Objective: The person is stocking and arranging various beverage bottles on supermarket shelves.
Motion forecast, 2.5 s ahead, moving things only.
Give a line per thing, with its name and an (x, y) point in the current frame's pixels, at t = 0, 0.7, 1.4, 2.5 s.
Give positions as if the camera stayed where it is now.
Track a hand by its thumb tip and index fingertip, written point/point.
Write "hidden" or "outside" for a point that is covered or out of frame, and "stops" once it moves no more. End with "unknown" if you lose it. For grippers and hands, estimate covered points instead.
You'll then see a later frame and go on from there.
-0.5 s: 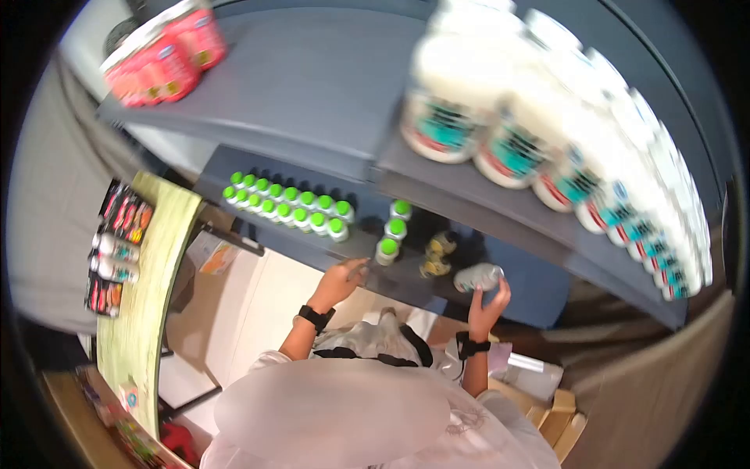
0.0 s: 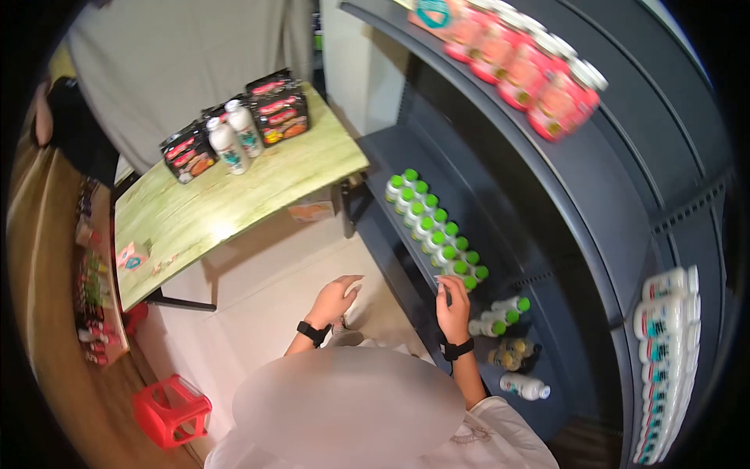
left hand: (358, 289)/(362, 277) (232, 244)/(233, 239) (225, 139)/(214, 128) (241, 153)/(225, 139)
right hand: (442, 289)/(440, 280) (286, 216)/(282, 210) (229, 133)/(225, 127) (225, 153)/(231, 141)

